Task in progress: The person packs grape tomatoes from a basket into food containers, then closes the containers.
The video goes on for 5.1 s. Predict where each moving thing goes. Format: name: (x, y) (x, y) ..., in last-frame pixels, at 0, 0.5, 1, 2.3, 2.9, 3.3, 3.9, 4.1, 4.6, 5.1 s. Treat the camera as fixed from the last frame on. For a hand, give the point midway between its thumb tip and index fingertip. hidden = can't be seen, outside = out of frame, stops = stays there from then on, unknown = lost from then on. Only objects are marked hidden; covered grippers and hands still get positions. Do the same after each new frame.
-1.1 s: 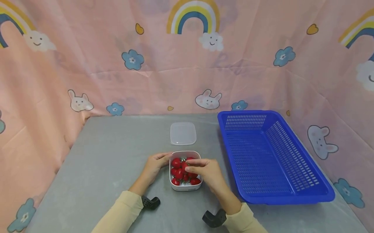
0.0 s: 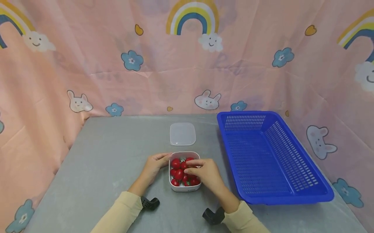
translucent square container lid: (182, 134) (182, 134) (182, 134) (182, 134) (178, 129) (180, 132) (183, 139) (184, 142) (185, 157) (186, 165)
left hand: (178, 155) (178, 154) (173, 136) (176, 131) (170, 128) (173, 131) (175, 140) (176, 142) (176, 155) (177, 159)
right hand: (191, 165) (195, 127) (200, 125) (202, 130) (196, 128) (200, 132) (206, 139) (207, 143) (206, 154) (207, 159)

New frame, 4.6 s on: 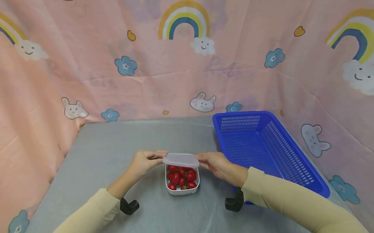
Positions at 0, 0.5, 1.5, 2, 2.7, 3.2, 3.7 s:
translucent square container lid: (181, 160) (182, 168) (182, 171) stops
left hand: (172, 158) (173, 162) (173, 165) (174, 156) (174, 171) (174, 181) unknown
right hand: (202, 156) (203, 161) (202, 163) (201, 154) (201, 169) (202, 178) unknown

